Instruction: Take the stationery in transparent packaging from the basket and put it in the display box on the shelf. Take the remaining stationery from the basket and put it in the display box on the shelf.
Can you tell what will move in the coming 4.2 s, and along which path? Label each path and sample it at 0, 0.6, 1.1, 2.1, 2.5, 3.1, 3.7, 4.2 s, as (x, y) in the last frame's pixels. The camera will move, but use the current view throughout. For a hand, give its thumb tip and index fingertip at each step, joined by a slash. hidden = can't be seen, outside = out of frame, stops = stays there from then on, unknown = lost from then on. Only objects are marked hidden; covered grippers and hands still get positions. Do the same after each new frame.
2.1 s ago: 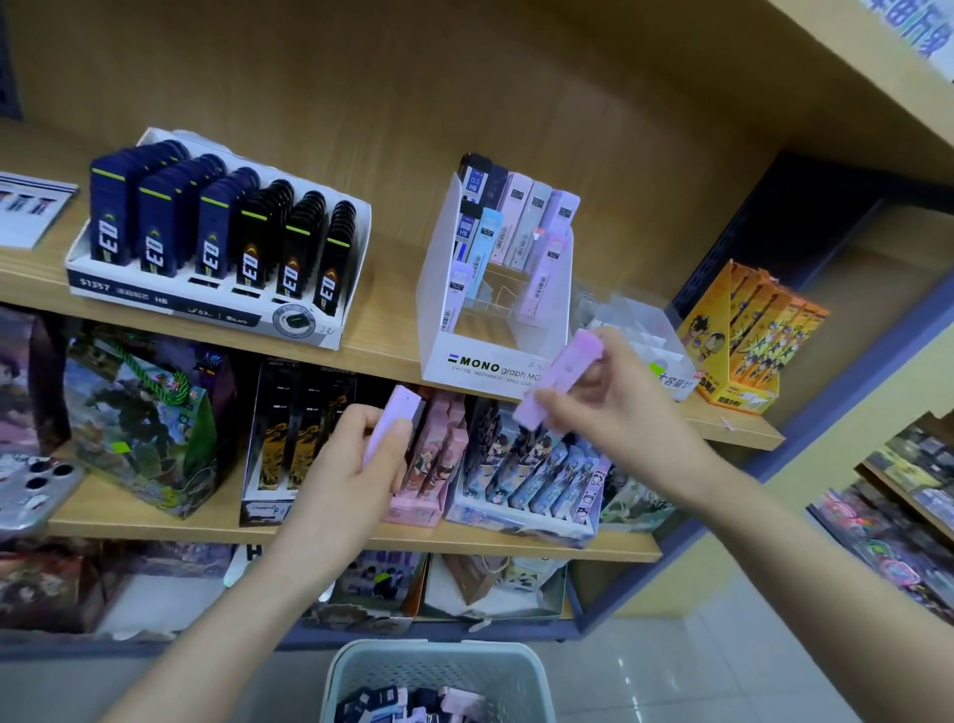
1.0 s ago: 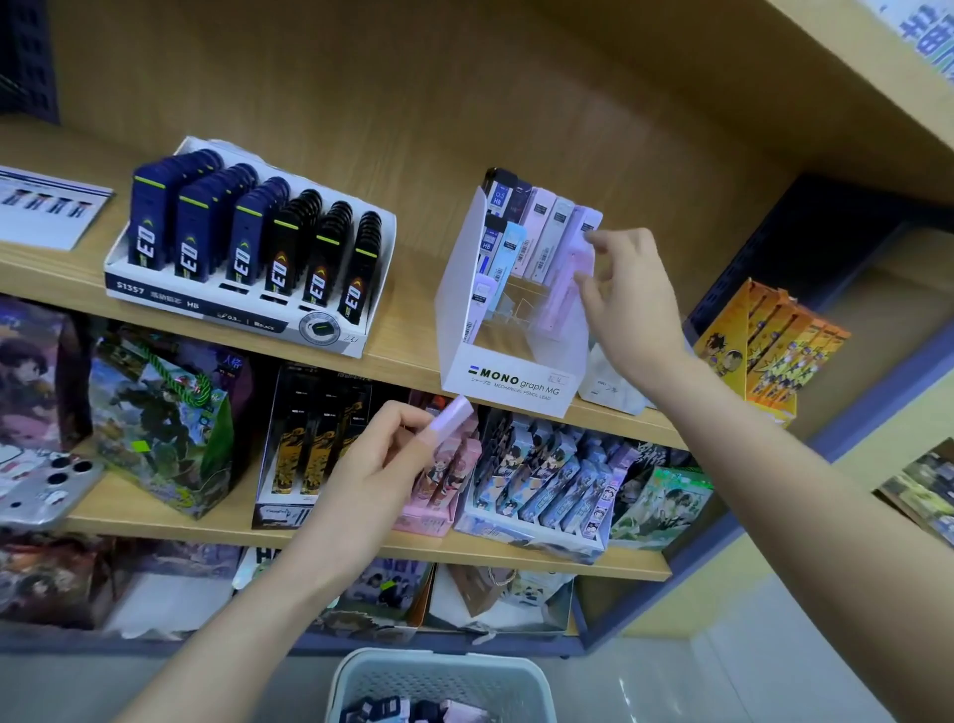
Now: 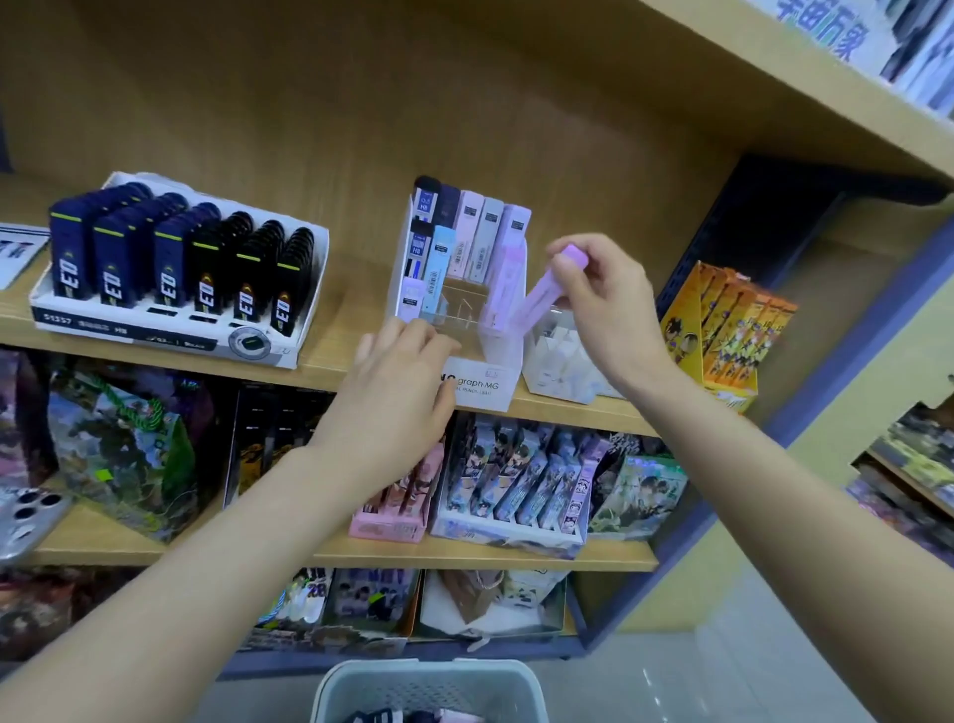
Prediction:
translucent purple lead case: (547, 291) (504, 289) (504, 296) hidden hidden hidden hidden hidden
pale lavender lead case: hidden hidden hidden hidden hidden hidden (429, 722) outside
left hand: (456, 363)/(462, 326) (429, 371)/(435, 357) (428, 467)/(431, 454) outside/(344, 687) outside outside outside outside
right hand: (562, 260)/(545, 254) (507, 275)/(509, 249) (550, 346)/(550, 333) outside outside outside outside/(434, 718) outside/(471, 721)

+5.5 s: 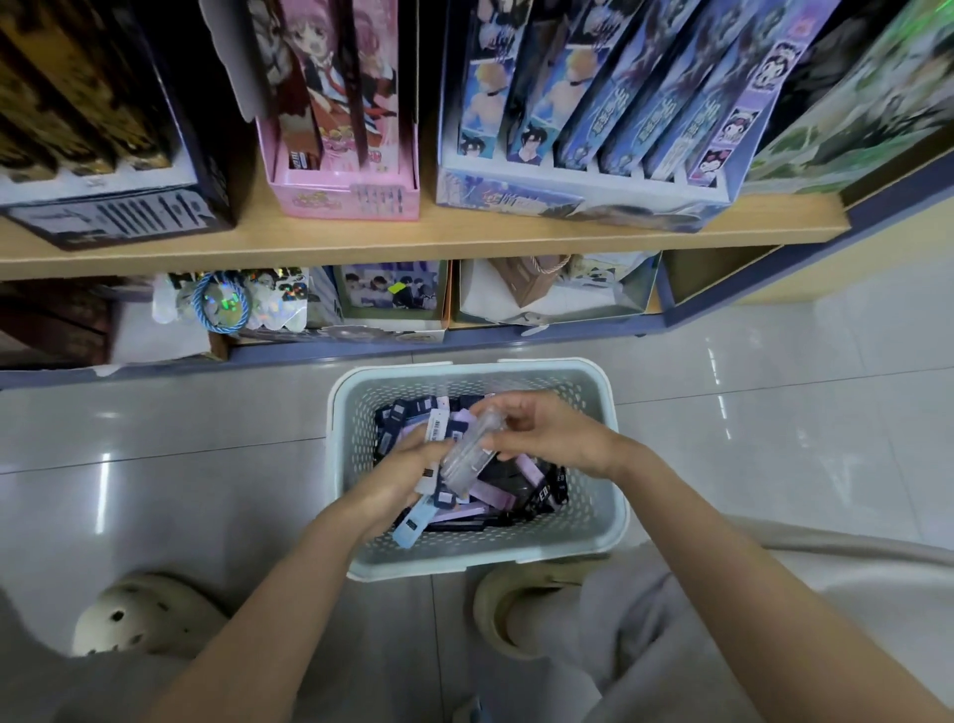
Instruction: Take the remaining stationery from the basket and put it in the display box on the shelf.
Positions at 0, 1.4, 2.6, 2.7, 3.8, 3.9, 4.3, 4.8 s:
clear plastic lead case: hidden (475, 441) (490, 443) (518, 439) hidden hidden hidden hidden
clear plastic lead case: (471, 450) (451, 434) (459, 393) (460, 387) hidden hidden hidden hidden
navy lead case: (449, 477) hidden (461, 444) (460, 444) outside outside (70, 126) (165, 235)
light grey lead case: (434, 444) (442, 434) (435, 385) (430, 375) hidden hidden hidden hidden
light blue lead case: (416, 520) (414, 519) (392, 554) (389, 559) hidden hidden hidden hidden
left hand: (469, 427)/(458, 423) (469, 443)/(448, 436) (472, 394)/(469, 374) (476, 387)/(471, 363) unknown
right hand: (484, 443)/(469, 416) (467, 438)/(464, 429) (478, 444)/(493, 443) (492, 447)/(514, 421) unknown

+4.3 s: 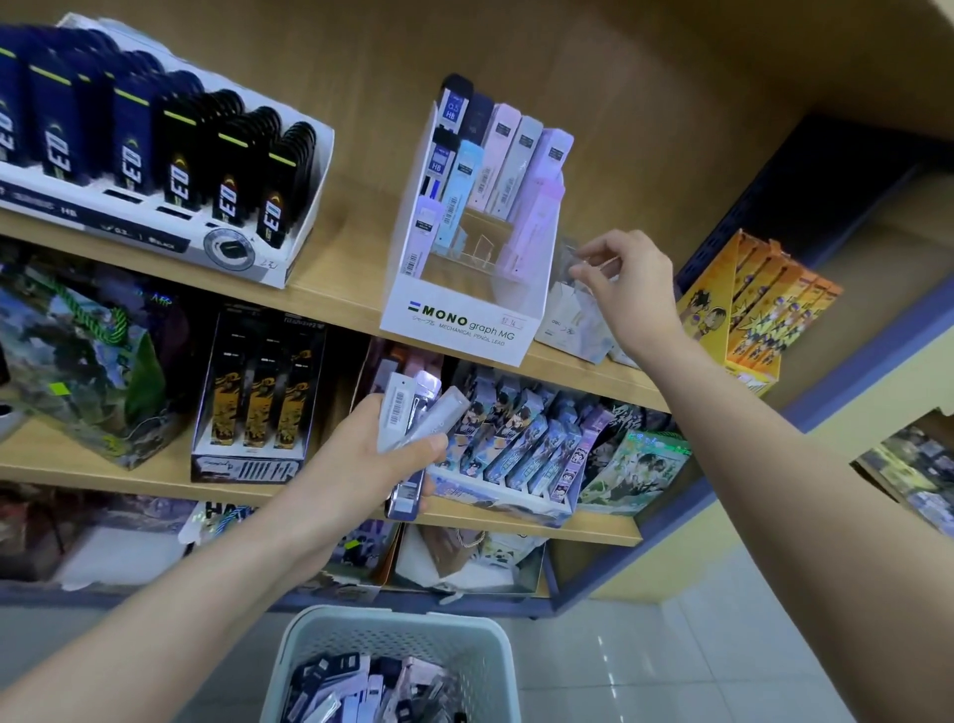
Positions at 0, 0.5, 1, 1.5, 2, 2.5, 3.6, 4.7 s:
clear plastic lead case: (434, 420) (446, 455) (461, 458) (518, 464) (607, 256) (590, 284) (576, 282) hidden
navy lead case: (411, 470) (416, 493) (405, 488) (415, 488) (402, 475) (405, 475) (448, 432) (541, 218)
pale lavender lead case: (425, 389) (437, 420) (420, 416) (430, 416) (404, 410) (408, 410) (399, 447) (381, 279)
light grey lead case: (395, 413) (405, 441) (389, 441) (398, 441) (378, 437) (382, 434) (379, 436) (335, 287)
left hand: (447, 431)/(441, 408) (464, 462)/(458, 442) (436, 451)/(438, 436) (443, 443)/(446, 441) (415, 437)/(421, 425) (415, 439)/(422, 430) (415, 422)/(437, 435) (377, 297)/(386, 312)
right hand: (576, 263)/(577, 256) (461, 424)/(455, 425) (493, 442)/(482, 446) (498, 485)/(511, 448) (629, 232)/(628, 237) (569, 274)/(575, 262) (477, 390)/(477, 393) (551, 219)/(573, 179)

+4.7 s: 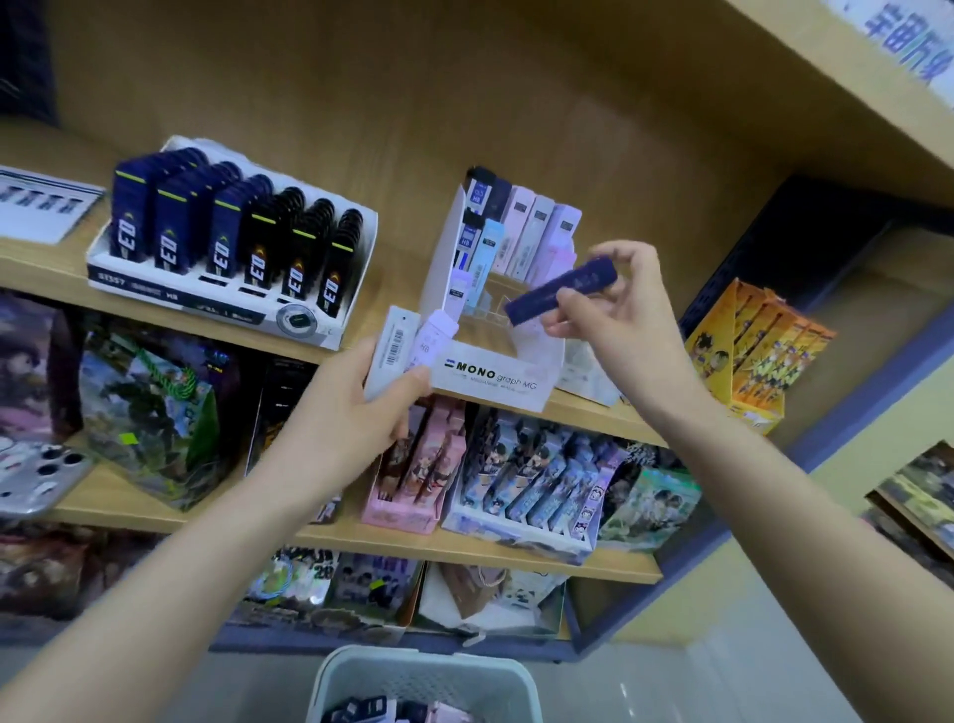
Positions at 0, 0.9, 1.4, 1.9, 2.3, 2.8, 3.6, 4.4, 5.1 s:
navy lead case: (560, 291) (505, 192) (504, 203) stops
pale lavender lead case: (428, 346) (417, 323) (405, 339) (454, 387) (478, 392) (521, 345) (455, 302) stops
light grey lead case: (391, 353) (389, 327) (377, 345) (412, 378) (410, 392) (408, 389) (394, 371) (459, 425) (577, 206)
left hand: (424, 360)/(432, 374) (409, 333)/(418, 350) (399, 351)/(409, 351) (443, 384)/(457, 386) (434, 399)/(458, 397) (420, 391)/(412, 391) (399, 363)/(404, 370) (468, 437)/(462, 384) (498, 306)/(497, 284)
right hand: (568, 290)/(585, 258) (517, 171)/(520, 156) (498, 193)/(497, 177) (464, 338)/(462, 364) (506, 376)/(493, 374) (552, 331)/(544, 317) (450, 295)/(451, 276) (461, 450)/(460, 442) (600, 186)/(591, 191)

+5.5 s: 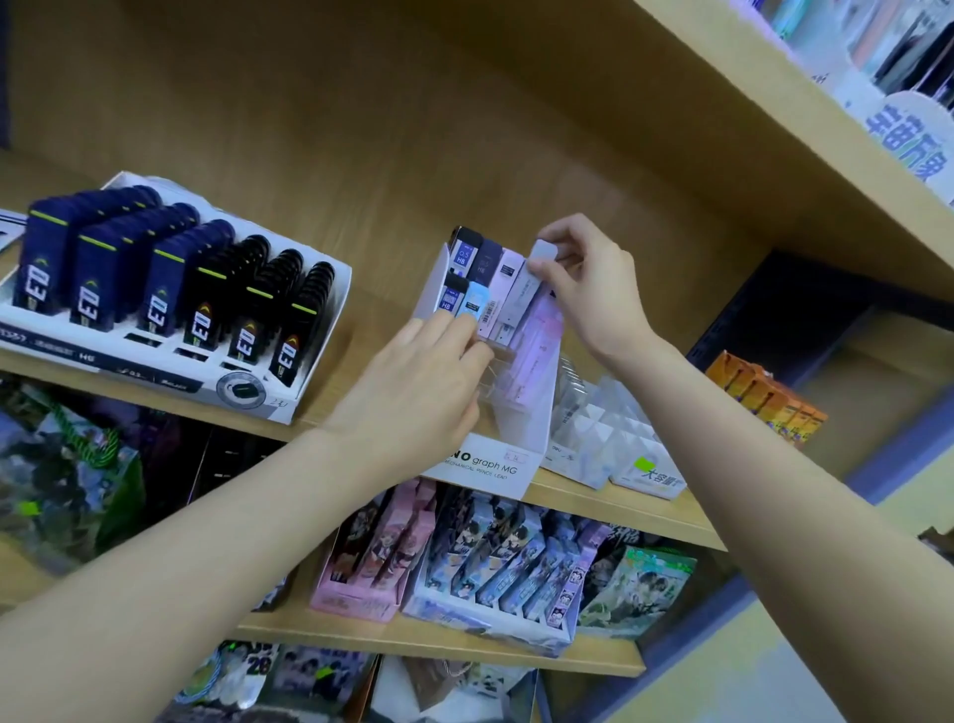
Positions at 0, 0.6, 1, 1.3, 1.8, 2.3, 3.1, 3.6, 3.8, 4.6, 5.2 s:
left hand: (468, 386)/(457, 376) (476, 383)/(459, 376) (485, 443)/(479, 417) (415, 694)/(411, 672) outside outside outside outside outside outside outside
right hand: (532, 256)/(535, 243) (527, 276)/(527, 252) (586, 342)/(580, 329) (549, 605)/(546, 596) outside outside outside outside outside outside outside

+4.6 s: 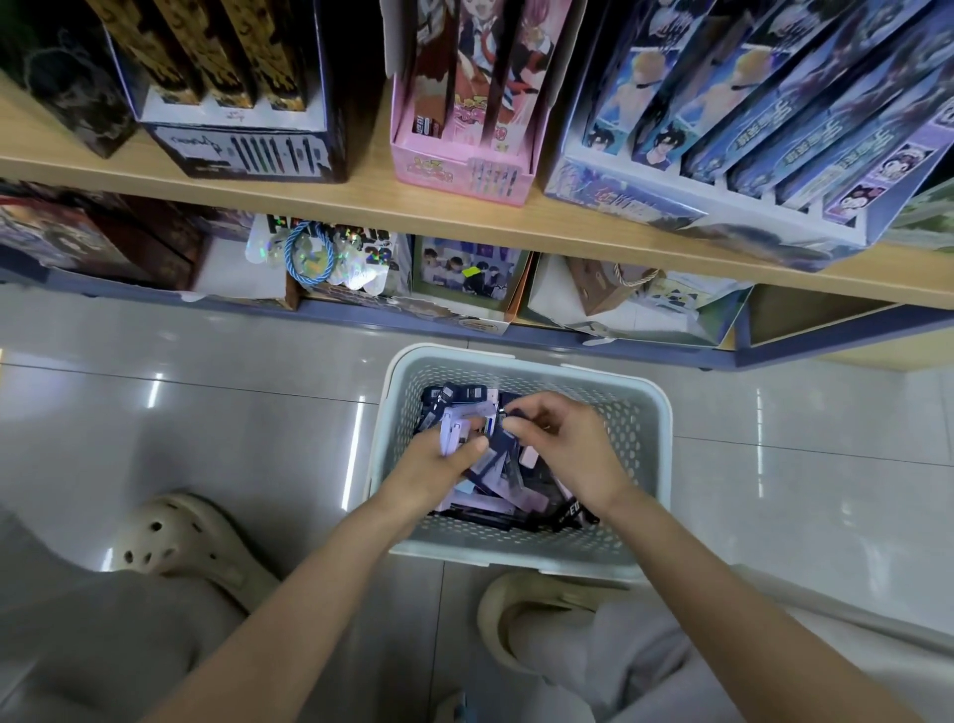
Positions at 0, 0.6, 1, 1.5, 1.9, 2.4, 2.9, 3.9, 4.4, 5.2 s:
bunch of lavender lead cases: (455, 434) (412, 447) (410, 453) (403, 445) (406, 457) (410, 466) (402, 472) (381, 450) (316, 434) hidden
navy lead case: (498, 440) (439, 453) (433, 448) (420, 428) (422, 434) (425, 443) (419, 450) (409, 390) (350, 331) hidden
clear plastic lead case: hidden hidden (526, 458) (444, 445) (443, 458) (448, 468) (440, 474) (434, 426) (426, 403) hidden
pale pink lead case: hidden hidden hidden hidden hidden (499, 439) (506, 438) (538, 483) (645, 407) hidden
periwinkle blue lead case: hidden hidden hidden hidden hidden hidden (490, 478) (493, 448) (552, 437) hidden
left hand: (485, 437)/(497, 431) (445, 452)/(458, 469) (435, 456)/(448, 465) (438, 429)/(452, 427) (438, 440)/(449, 434) (441, 452)/(452, 446) (434, 460)/(447, 449) (476, 415)/(467, 431) (475, 367)/(440, 413) unknown
right hand: (504, 421)/(503, 413) (497, 481)/(519, 474) (535, 474)/(535, 471) (452, 464)/(453, 449) (521, 441)/(535, 447) (495, 453)/(501, 466) (485, 449)/(505, 458) (517, 433)/(473, 463) (562, 446)/(595, 430) unknown

